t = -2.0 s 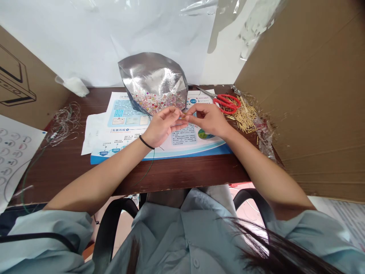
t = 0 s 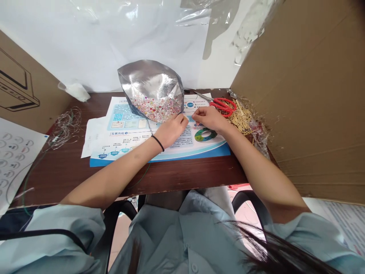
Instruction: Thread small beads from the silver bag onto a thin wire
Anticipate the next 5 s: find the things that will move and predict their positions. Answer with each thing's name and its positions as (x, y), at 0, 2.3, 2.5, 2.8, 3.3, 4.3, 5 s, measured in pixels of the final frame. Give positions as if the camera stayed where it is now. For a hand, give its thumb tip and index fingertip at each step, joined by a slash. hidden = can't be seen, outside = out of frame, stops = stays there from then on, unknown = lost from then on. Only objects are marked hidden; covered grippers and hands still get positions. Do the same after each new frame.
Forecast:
thin beading wire: (190, 117) (190, 118) (190, 118) (191, 118) (188, 110) (185, 116) (182, 118)
small translucent bead: hidden hidden hidden (167, 102) (175, 103) (177, 117) (177, 117)
right hand: (192, 117)/(195, 120) (190, 119)/(193, 122) (189, 119)/(193, 122) (190, 119)/(193, 122) (187, 110)/(189, 113) (186, 115)/(186, 118) (187, 119)/(186, 122)

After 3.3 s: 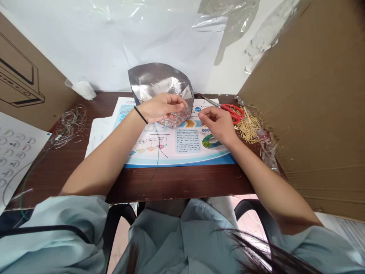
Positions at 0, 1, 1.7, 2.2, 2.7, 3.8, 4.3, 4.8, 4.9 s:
thin beading wire: (198, 115) (194, 120) (192, 123) (191, 122) (191, 123) (189, 126) (190, 127) (189, 125) (190, 123)
small translucent bead: (185, 107) (186, 121) (186, 121) (186, 121) (186, 121) (188, 124) hidden hidden hidden
left hand: (186, 108)/(186, 110) (187, 121)/(187, 121) (188, 121)/(187, 122) (188, 120)/(185, 122) (187, 120)/(186, 122) (192, 122)/(189, 129) (181, 108)/(179, 119) (183, 109)/(177, 121) (183, 111)/(178, 121)
right hand: (197, 115)/(198, 118) (196, 120)/(195, 123) (197, 124)/(196, 127) (196, 124)/(196, 128) (196, 124)/(196, 128) (190, 127)/(190, 128) (196, 131)/(197, 131) (200, 130)/(195, 130) (201, 127)/(194, 126)

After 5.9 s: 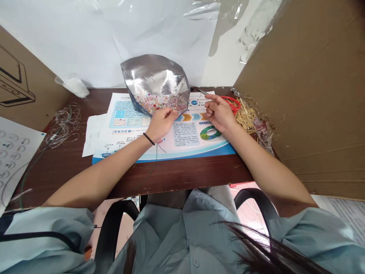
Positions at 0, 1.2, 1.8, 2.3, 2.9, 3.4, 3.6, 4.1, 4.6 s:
thin beading wire: (191, 110) (188, 104) (191, 110) (185, 119) (193, 112) stops
left hand: (179, 110)/(173, 121) (165, 97)/(161, 108) (186, 111)/(182, 118) (188, 117)/(184, 124) (168, 97)/(164, 105) (169, 104)/(170, 104) (155, 100)/(160, 99) (157, 95)/(162, 97) (158, 98)/(171, 98)
right hand: (206, 102)/(206, 97) (206, 101)/(205, 103) (197, 102)/(196, 107) (183, 126)/(185, 121) (193, 110)/(195, 113) (190, 112)/(193, 114) stops

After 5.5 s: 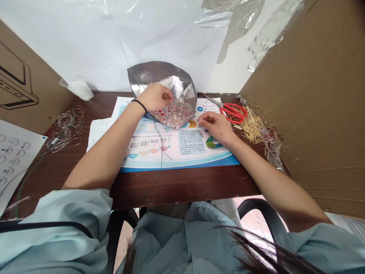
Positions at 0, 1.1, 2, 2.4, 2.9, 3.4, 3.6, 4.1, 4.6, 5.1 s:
left hand: (170, 102)/(173, 103) (187, 95)/(188, 102) (176, 109)/(181, 110) (181, 109)/(186, 111) (185, 113)/(187, 113) (174, 106)/(180, 107) (175, 106)/(180, 107) (184, 110)/(187, 112) (186, 112)/(188, 112) (187, 109)/(189, 111)

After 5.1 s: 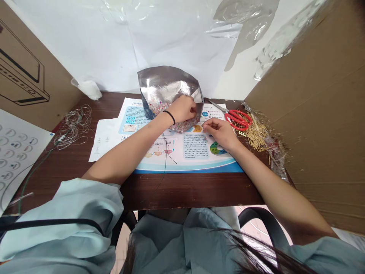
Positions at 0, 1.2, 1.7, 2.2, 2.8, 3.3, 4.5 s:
small pale pink bead: hidden (173, 134) (175, 138) (181, 142) (181, 138) (183, 139) (173, 138)
left hand: (193, 113)/(195, 115) (173, 136)/(173, 134) (175, 140)/(173, 138) (181, 142)/(181, 141) (181, 139)/(178, 138) (182, 141)/(176, 138) (172, 139)/(172, 138)

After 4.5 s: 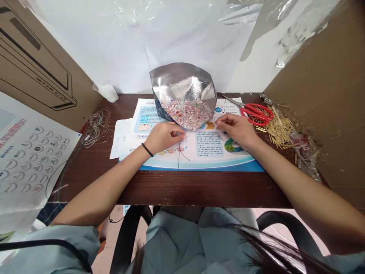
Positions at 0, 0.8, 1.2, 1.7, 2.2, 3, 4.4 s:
thin beading wire: (215, 123) (217, 120) (216, 121) (208, 127) (203, 135) stops
small pale pink bead: (185, 135) (184, 128) (183, 127) (200, 136) stops
left hand: (184, 136)/(184, 136) (183, 128)/(183, 129) (183, 127)/(182, 130) (205, 136)/(200, 135) (204, 132)/(201, 134) (206, 134)/(202, 137) (206, 135)/(202, 138)
right hand: (214, 123)/(216, 125) (215, 121)/(218, 123) (215, 121)/(218, 123) (210, 129)/(209, 130) (206, 134)/(204, 137) (207, 135)/(203, 138) (205, 137)/(200, 136)

